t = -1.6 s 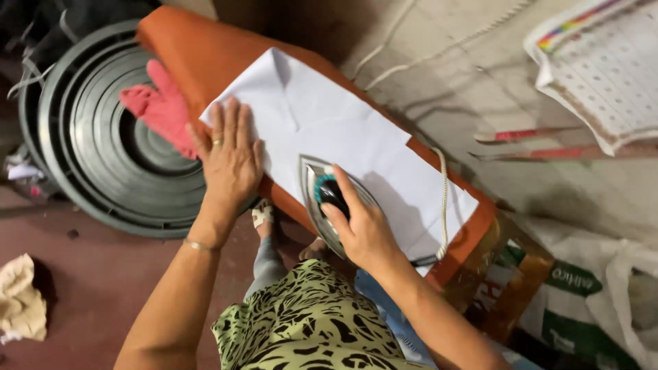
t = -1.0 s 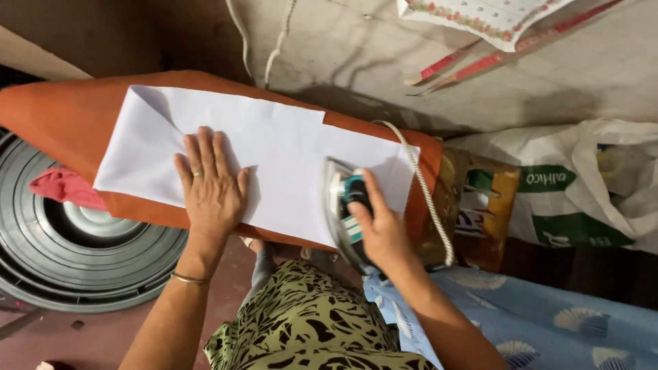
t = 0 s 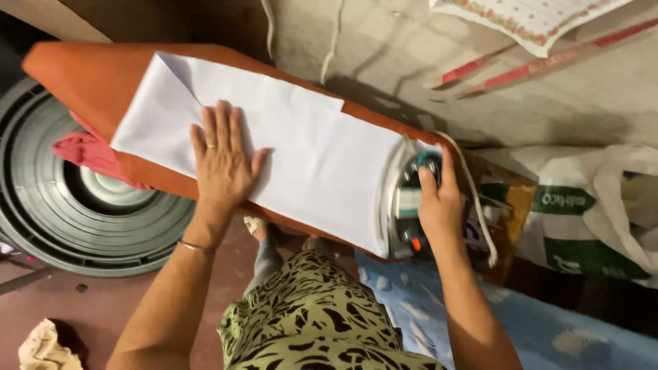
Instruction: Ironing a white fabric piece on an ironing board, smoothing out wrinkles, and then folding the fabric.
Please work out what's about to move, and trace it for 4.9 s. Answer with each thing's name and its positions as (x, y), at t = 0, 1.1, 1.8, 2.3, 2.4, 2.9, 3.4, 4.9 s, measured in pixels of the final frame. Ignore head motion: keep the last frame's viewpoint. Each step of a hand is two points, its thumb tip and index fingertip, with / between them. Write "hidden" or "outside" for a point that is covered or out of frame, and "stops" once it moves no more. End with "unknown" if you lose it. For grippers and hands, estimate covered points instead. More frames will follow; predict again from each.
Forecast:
black and teal clothes iron: (409, 199) (322, 218) (296, 220) (415, 252) (443, 244) (456, 229) (441, 224) (411, 216)
white fabric piece: (267, 149) (267, 149) (267, 149) (267, 149) (267, 149) (267, 149) (267, 149) (288, 150)
left hand: (271, 148)/(236, 109) (230, 140)/(203, 97) (216, 133)/(191, 95) (212, 131)/(181, 92) (177, 140)/(145, 92) (301, 11)/outside outside (157, 145)/(142, 140)
right hand: (423, 168)/(442, 145) (303, 244)/(295, 201) (269, 242)/(259, 201) (414, 250)/(411, 214) (447, 235)/(452, 198) (461, 210)/(464, 171) (440, 217)/(442, 181) (409, 201)/(414, 165)

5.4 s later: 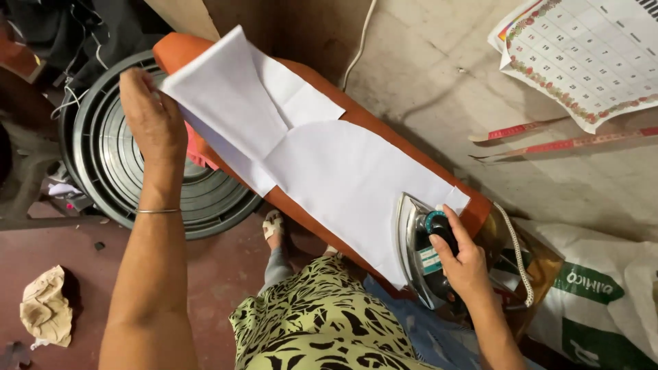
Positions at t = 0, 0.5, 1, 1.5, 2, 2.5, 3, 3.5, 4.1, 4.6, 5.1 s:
black and teal clothes iron: (430, 253) (430, 258) (403, 226) (434, 265) (491, 278) (528, 263) (528, 273) (539, 274) (522, 260) (470, 255) (387, 232)
white fabric piece: (314, 164) (319, 160) (314, 154) (304, 156) (350, 184) (354, 180) stops
left hand: (151, 107)/(154, 90) (152, 100)/(199, 118) (181, 93)/(177, 105) (210, 75)/(208, 99) (295, 195)/(323, 176) (340, 163)/(333, 166) (335, 225)/(381, 231) (356, 244)/(385, 239) (357, 254)/(386, 248) (363, 267)/(384, 242) (337, 215)/(335, 175)
right hand: (435, 238)/(446, 205) (435, 247)/(443, 216) (399, 210)/(412, 177) (440, 251)/(449, 222) (514, 260)/(532, 239) (561, 246)/(585, 236) (561, 256)/(580, 247) (577, 264)/(600, 252) (553, 249)/(577, 229) (488, 243)/(506, 211) (379, 228)/(389, 192)

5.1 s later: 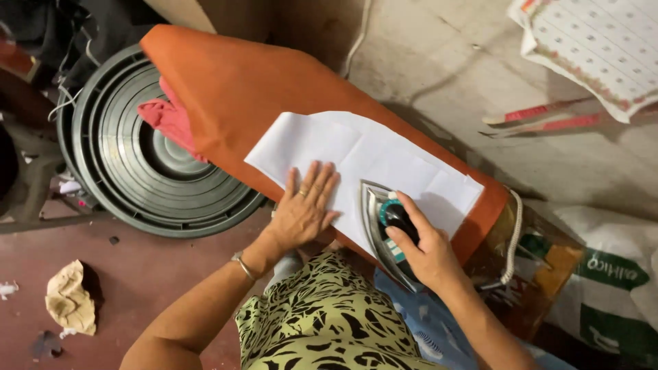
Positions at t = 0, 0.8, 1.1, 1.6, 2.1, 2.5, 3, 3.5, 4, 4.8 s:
black and teal clothes iron: (395, 234) (329, 199) (300, 187) (260, 170) (251, 177) (326, 211) (390, 253) (351, 228) (283, 185) (322, 202)
white fabric piece: (365, 175) (365, 175) (365, 175) (365, 175) (365, 175) (365, 175) (361, 176) (335, 152) stops
left hand: (342, 215)/(338, 173) (263, 145)/(255, 112) (258, 144)/(251, 112) (198, 139)/(173, 107) (190, 173)/(178, 154) (252, 145)/(263, 121) (280, 132)/(263, 134) (252, 94)/(248, 100) (251, 98)/(234, 73) (283, 124)/(283, 103)
right hand: (386, 230)/(396, 191) (319, 194)/(326, 153) (287, 186)/(289, 144) (244, 164)/(240, 119) (237, 174)/(230, 126) (319, 223)/(315, 183) (387, 274)/(389, 235) (351, 251)/(348, 210) (273, 185)/(274, 142) (315, 212)/(317, 171)

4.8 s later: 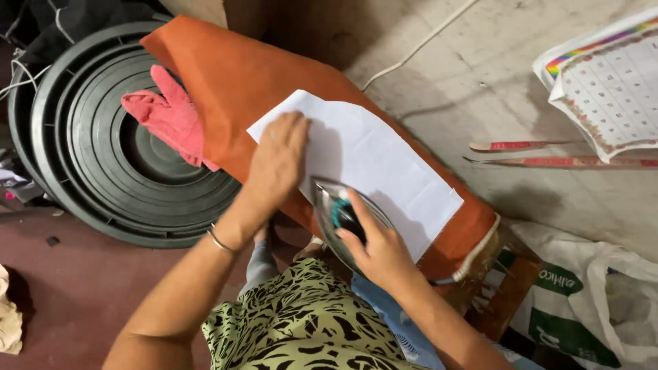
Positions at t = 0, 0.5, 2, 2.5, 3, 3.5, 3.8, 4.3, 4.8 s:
black and teal clothes iron: (347, 224) (356, 189) (395, 174) (462, 234) (373, 235) (355, 216) (379, 255) (444, 249) (371, 235)
white fabric piece: (358, 170) (358, 170) (358, 170) (358, 170) (358, 170) (358, 170) (356, 171) (332, 145) (326, 137)
left hand: (307, 140)/(309, 119) (301, 154)/(291, 111) (304, 157)/(288, 114) (313, 161)/(301, 116) (328, 127)/(304, 82) (326, 122)/(308, 80) (309, 111)/(283, 85) (239, 67)/(231, 55) (312, 144)/(299, 94)
right hand: (339, 234)/(345, 193) (348, 177)/(364, 139) (397, 153)/(405, 117) (469, 220)/(479, 188) (361, 251)/(373, 212) (337, 232)/(349, 192) (366, 277)/(375, 237) (449, 257)/(454, 217) (366, 251)/(369, 210)

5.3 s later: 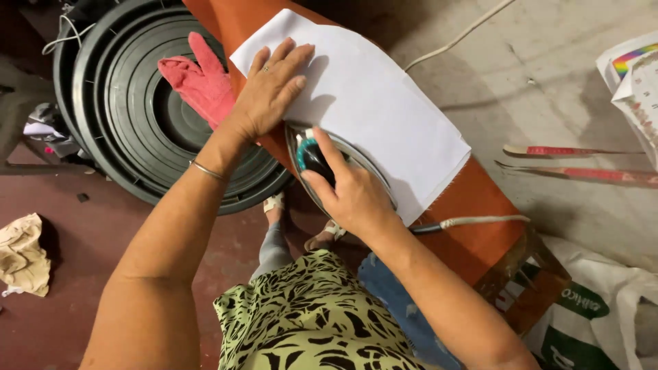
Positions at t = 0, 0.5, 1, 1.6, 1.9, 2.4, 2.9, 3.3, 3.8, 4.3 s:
black and teal clothes iron: (331, 170) (407, 252) (484, 261) (490, 262) (490, 262) (490, 262) (486, 258) (470, 240) (402, 182) (382, 142)
white fabric piece: (360, 113) (360, 113) (360, 113) (362, 124) (367, 117) (333, 169) (345, 140) (336, 139) stops
left hand: (303, 77)/(312, 47) (319, 162)/(340, 115) (285, 109)/(304, 92) (261, 64)/(262, 67) (251, 51)/(259, 46) (304, 16)/(311, 18) (344, 79)/(342, 37) (342, 87)/(333, 40) (335, 81)/(330, 39) (313, 56)/(315, 18)
right hand: (307, 176)/(317, 128) (395, 272)/(407, 233) (508, 242)/(530, 225) (387, 234)/(393, 224) (417, 228)/(414, 219) (430, 212)/(427, 221) (509, 272)/(522, 262) (494, 242)/(491, 265) (415, 171)/(424, 141) (392, 116)/(390, 72)

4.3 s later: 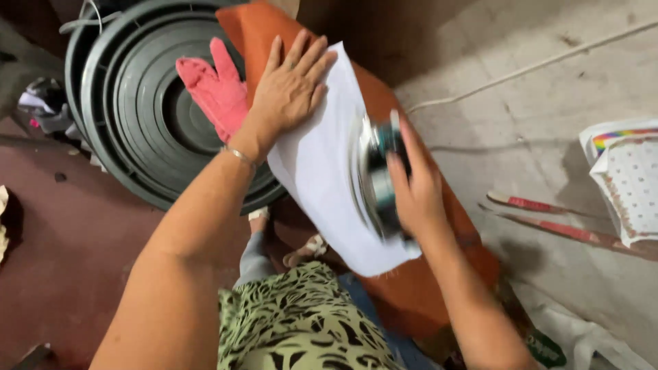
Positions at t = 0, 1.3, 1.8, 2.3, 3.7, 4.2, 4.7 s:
black and teal clothes iron: (380, 177) (375, 177) (389, 234) (374, 190) (391, 218) (369, 233) (330, 217)
left hand: (326, 85)/(334, 52) (330, 88)/(334, 55) (328, 88)/(334, 56) (316, 87)/(322, 58) (344, 89)/(340, 47) (333, 72)/(326, 47) (332, 68)/(325, 47)
right hand: (393, 155)/(398, 116) (388, 156)/(394, 121) (403, 230)/(415, 197) (382, 177)/(392, 141) (401, 206)/(412, 173) (376, 233)/(388, 198) (337, 219)/(338, 180)

